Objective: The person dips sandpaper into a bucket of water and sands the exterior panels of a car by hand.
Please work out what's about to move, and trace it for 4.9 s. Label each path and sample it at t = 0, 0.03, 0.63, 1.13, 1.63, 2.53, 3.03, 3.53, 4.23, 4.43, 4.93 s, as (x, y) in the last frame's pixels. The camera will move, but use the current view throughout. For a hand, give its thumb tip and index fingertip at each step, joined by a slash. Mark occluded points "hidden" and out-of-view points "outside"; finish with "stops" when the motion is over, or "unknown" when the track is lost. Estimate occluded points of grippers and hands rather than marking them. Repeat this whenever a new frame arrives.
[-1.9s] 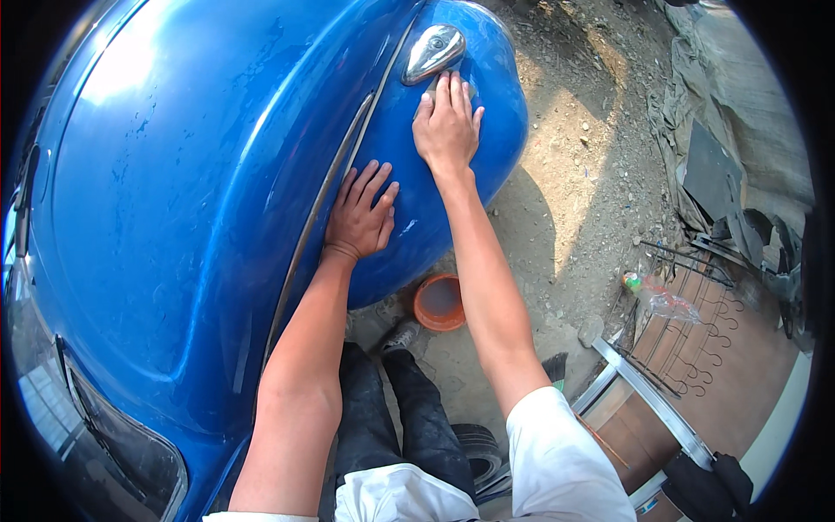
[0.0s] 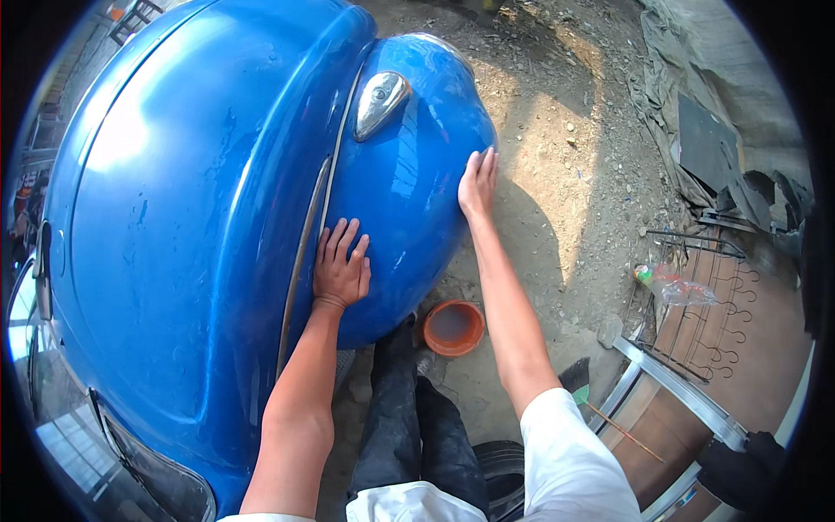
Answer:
grey sandpaper sheet: (470, 158) (471, 158) (468, 164) (427, 145) (471, 151) (408, 133) (468, 113) (411, 105) (446, 144) stops
left hand: (362, 259)/(366, 236) (355, 261)/(359, 238) (393, 113)/(383, 81) (388, 122)/(382, 89) (389, 121)/(382, 89) (368, 110)/(374, 92) (386, 107)/(393, 90) (377, 116)/(383, 96) (378, 114)/(385, 94) (385, 118)/(391, 97) (383, 111)/(389, 92)
right hand: (478, 156)/(495, 152) (462, 164)/(482, 154) (466, 154)/(474, 145) (444, 135)/(454, 121) (468, 137)/(476, 130) (409, 130)/(420, 108) (454, 103)/(467, 96) (411, 104)/(420, 85) (449, 142)/(461, 127) (480, 167)/(490, 168) (441, 148)/(455, 135)

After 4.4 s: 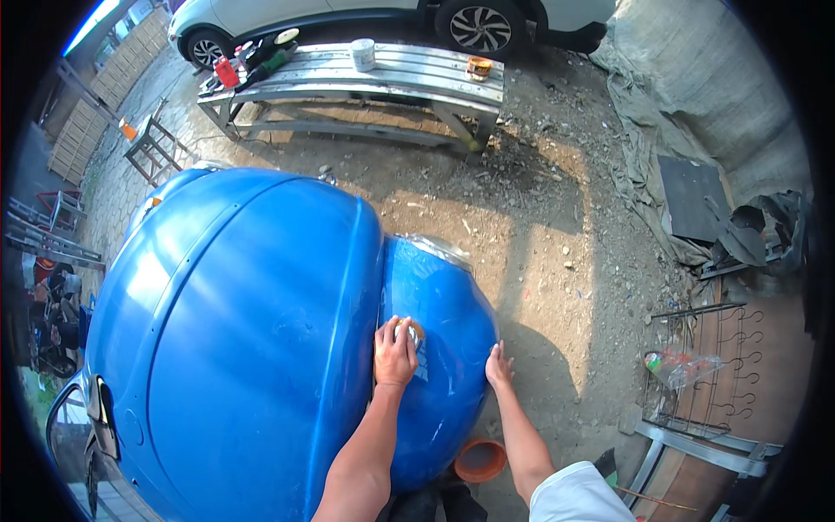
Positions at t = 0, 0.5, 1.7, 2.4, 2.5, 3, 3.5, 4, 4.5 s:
grey sandpaper sheet: (454, 331) (453, 335) (475, 475) (465, 454) (481, 453) (400, 442) (389, 425) (392, 393) (389, 387)
left hand: (404, 339)/(406, 320) (401, 331)/(403, 313) (458, 482)/(461, 478) (445, 475)/(446, 472) (442, 483)/(443, 479) (384, 453)/(372, 437) (397, 453)/(382, 435) stops
right hand: (486, 346)/(495, 340) (451, 346)/(462, 327) (477, 476)/(481, 469) (468, 456)/(469, 451) (478, 456)/(480, 451) (405, 459)/(400, 450) (380, 444)/(380, 415) (382, 420)/(389, 389) (380, 417)/(380, 389)

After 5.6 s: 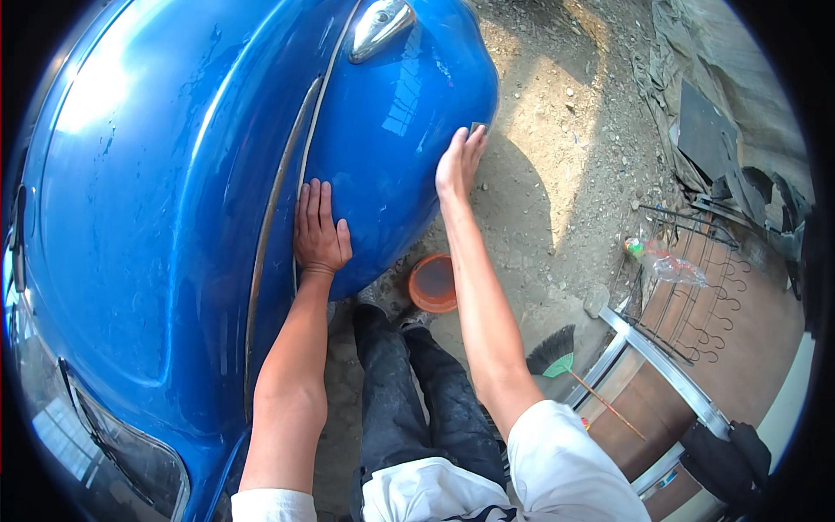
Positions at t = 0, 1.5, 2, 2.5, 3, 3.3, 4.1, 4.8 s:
right hand: (451, 139)/(475, 131) (459, 99)/(483, 101) (423, 86)/(455, 74) (415, 122)/(434, 98) unknown

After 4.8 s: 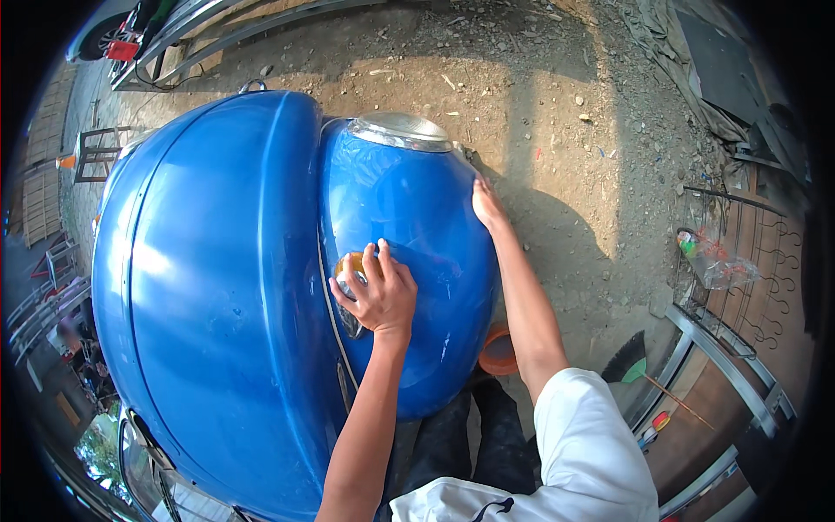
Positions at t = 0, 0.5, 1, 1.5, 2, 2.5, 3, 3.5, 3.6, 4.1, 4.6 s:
left hand: (378, 263)/(373, 248) (353, 276)/(347, 260) (373, 266)/(367, 251) (362, 269)/(355, 254) (365, 265)/(356, 251) (371, 271)/(336, 253) (386, 280)/(348, 262) (380, 271)/(359, 258) (380, 263)/(364, 251) (362, 254)/(351, 244) (382, 348)/(361, 337)
right hand: (467, 185)/(468, 173) (435, 202)/(436, 186) (471, 201)/(471, 187) (437, 203)/(444, 188) (406, 245)/(413, 211) (360, 208)/(353, 181) (358, 203)/(346, 182) (376, 206)/(361, 186) (388, 179)/(380, 155) (441, 301)/(451, 272) (465, 342)/(463, 330)

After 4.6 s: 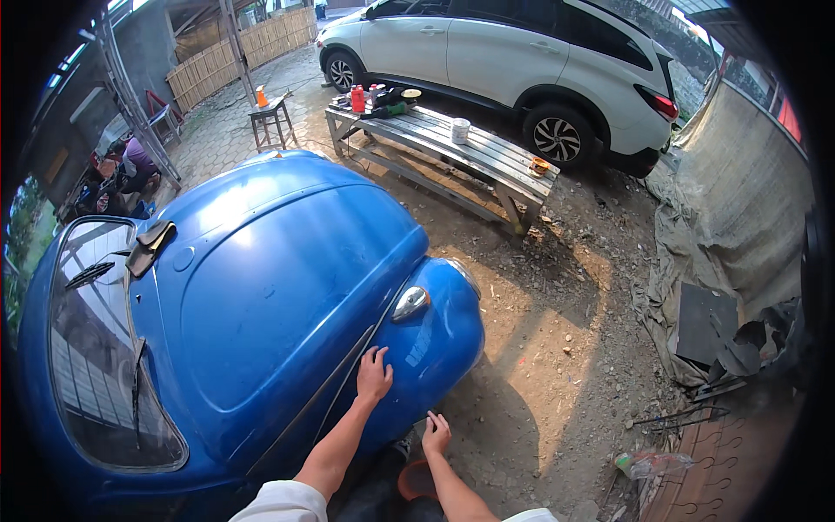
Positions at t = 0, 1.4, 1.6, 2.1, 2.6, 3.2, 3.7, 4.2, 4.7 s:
grey sandpaper sheet: hidden outside (531, 513) (546, 459) (444, 469) (444, 473) (494, 448) (558, 477) (476, 448)
left hand: (388, 367)/(384, 349) outside outside outside outside outside outside outside outside
right hand: (430, 417)/(433, 410) outside outside/(528, 520) (542, 461)/(539, 454) (447, 474)/(449, 470) (450, 482)/(438, 470) (492, 452)/(488, 445) (551, 484)/(554, 474) (476, 455)/(479, 439)

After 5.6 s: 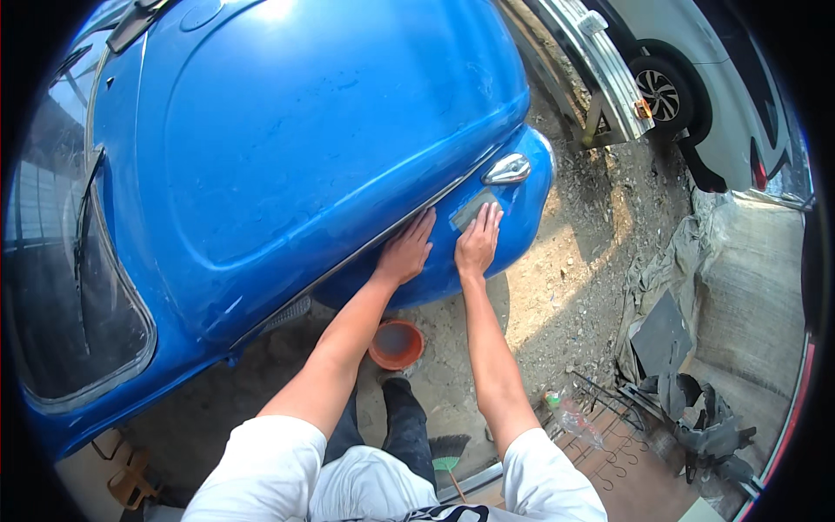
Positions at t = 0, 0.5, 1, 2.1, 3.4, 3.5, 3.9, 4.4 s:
grey sandpaper sheet: (475, 210) (447, 219) hidden (460, 215) (383, 263) (357, 278) (385, 267) (315, 300)
left hand: (432, 247)/(433, 217) (415, 251)/(415, 219) (414, 249)/(414, 217) (413, 252)/(416, 217) (387, 269)/(383, 245) (367, 277)/(356, 255) (393, 270)/(378, 248) (309, 286)/(304, 282)
right hand: (474, 222)/(485, 203) (433, 233)/(444, 209) unknown

